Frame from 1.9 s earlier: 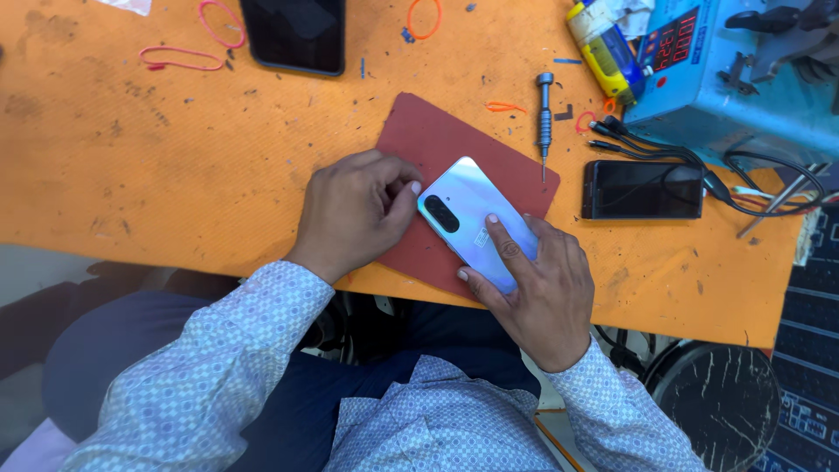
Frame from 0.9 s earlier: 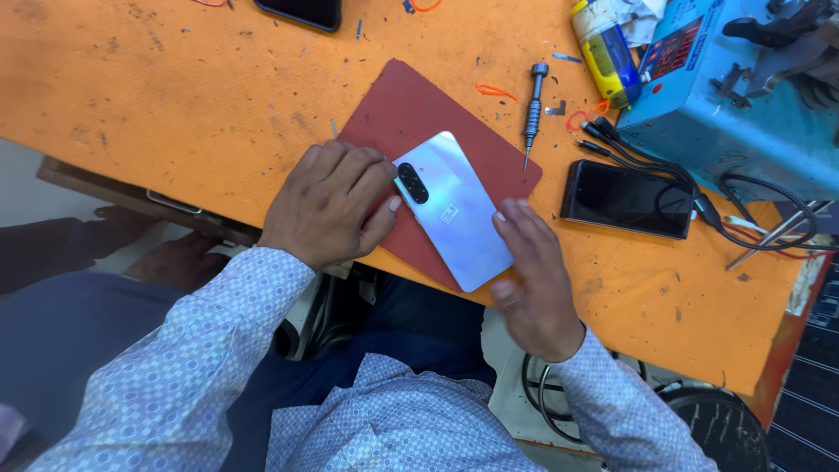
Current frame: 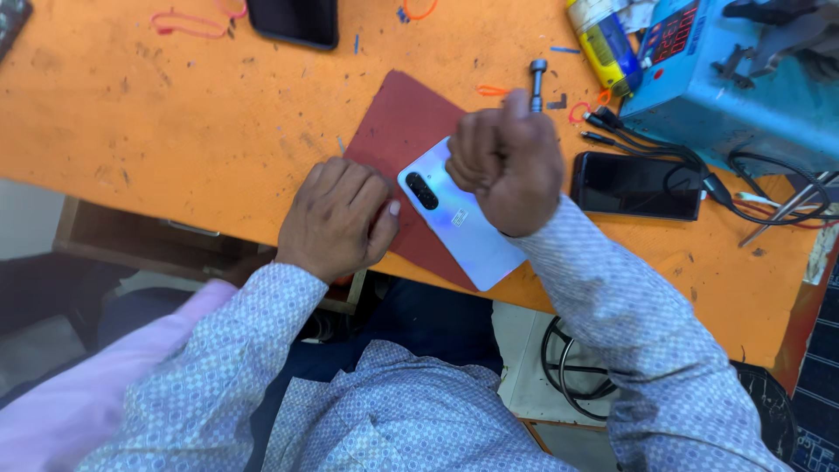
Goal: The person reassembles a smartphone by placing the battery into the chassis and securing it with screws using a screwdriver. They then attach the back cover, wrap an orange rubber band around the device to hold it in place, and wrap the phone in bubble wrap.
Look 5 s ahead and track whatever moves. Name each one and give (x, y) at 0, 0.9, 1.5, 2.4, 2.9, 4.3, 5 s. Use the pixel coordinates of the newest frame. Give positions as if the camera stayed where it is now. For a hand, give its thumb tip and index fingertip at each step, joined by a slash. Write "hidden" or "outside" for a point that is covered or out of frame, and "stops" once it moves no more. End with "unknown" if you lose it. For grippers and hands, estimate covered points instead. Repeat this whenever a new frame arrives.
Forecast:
light blue smartphone: (461, 216) (461, 216) (461, 216) (461, 216) (461, 216) (462, 204) (478, 240)
orange rubber band: hidden hidden hidden hidden hidden (405, 133) (412, 231)
left hand: (389, 204)/(377, 197) (414, 240)/(432, 188) (420, 242)/(426, 168) (417, 235)/(425, 166) (418, 227)/(410, 151) (391, 118)/(393, 120) (423, 259)/(413, 185)
right hand: (519, 105)/(501, 175) (463, 284)/(488, 222) (422, 252)/(455, 169) (455, 273)/(486, 226) (461, 267)/(498, 208) (461, 270)/(504, 184) (471, 318)/(503, 222)

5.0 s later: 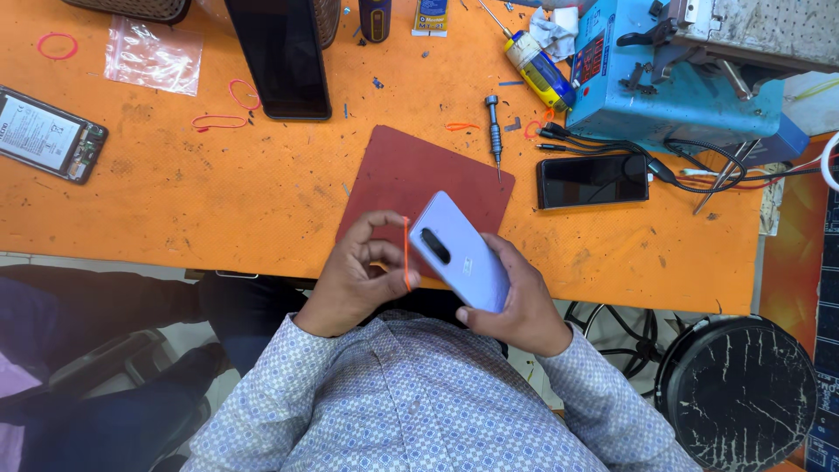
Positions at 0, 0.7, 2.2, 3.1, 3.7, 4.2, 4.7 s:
light blue smartphone: (460, 254) (449, 285) (423, 283) (458, 261) (455, 265) (451, 230) (442, 261)
orange rubber band: (406, 254) (420, 267) (439, 294) (461, 269) (451, 253) (448, 220) (432, 258)
wooden drawer: (269, 278) (269, 278) (269, 278) (269, 278) (288, 280) (277, 283) (197, 299)
left hand: (415, 274)/(404, 221) (436, 323)/(409, 219) (389, 291)/(403, 245) (240, 288)/(269, 292) (202, 258)/(222, 243) (203, 263)/(221, 254) (184, 326)/(214, 317)
right hand: (464, 315)/(480, 237) (473, 344)/(468, 255) (452, 329)/(443, 245) (473, 325)/(459, 245) (480, 294)/(476, 245) (462, 269)/(467, 245) (467, 290)/(461, 263)

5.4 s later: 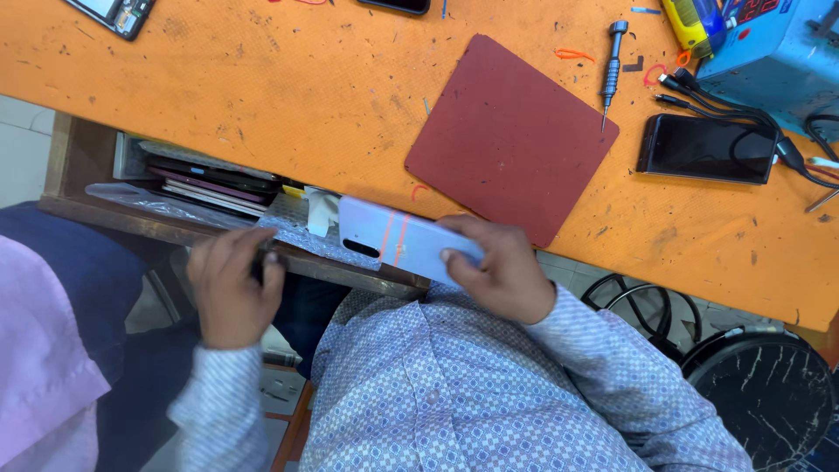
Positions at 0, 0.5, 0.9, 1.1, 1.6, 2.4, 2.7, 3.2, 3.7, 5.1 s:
light blue smartphone: (410, 244) (463, 232) (470, 221) (489, 217) (577, 192) (571, 203) (526, 188) (515, 159) (455, 171) hidden
orange rubber band: (393, 239) (457, 225) (465, 215) (482, 212) (571, 184) (560, 198) (543, 183) (512, 157) (445, 175) hidden
bubble wrap sleeve: (315, 241) (315, 241) (335, 240) (327, 251) (438, 159) (474, 162) (475, 175) (484, 163) (465, 173) (351, 218)
left hand: (273, 262)/(267, 234) (317, 243)/(265, 229) (284, 231)/(260, 204) (262, 243)/(262, 232) (384, 208)/(328, 158) (470, 221)/(465, 122) (464, 226)/(475, 130) (442, 236)/(424, 126) (445, 238)/(421, 131) (243, 244)/(262, 235)
right hand: (445, 253)/(441, 223) (508, 243)/(497, 223) (516, 239)/(504, 219) (533, 238)/(521, 215) (614, 224)/(612, 200) (613, 217)/(600, 194) (570, 187)/(555, 160) (566, 170)/(578, 130) (499, 180)/(518, 134) (414, 256)/(411, 242)

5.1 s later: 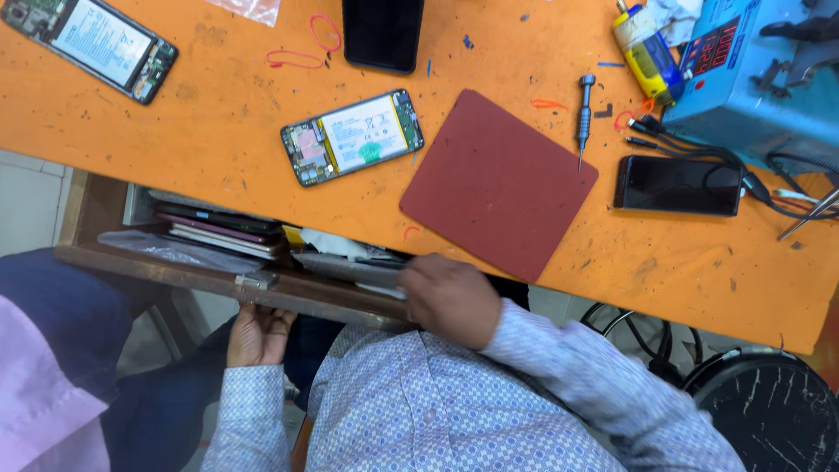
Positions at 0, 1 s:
wooden drawer: (243, 256) (305, 254)
opened phone with yellow-edged battery: (351, 136) (315, 164)
left hand: (245, 289)/(263, 279) (256, 228)/(266, 217)
right hand: (410, 298)/(407, 285) (354, 195)/(312, 126)

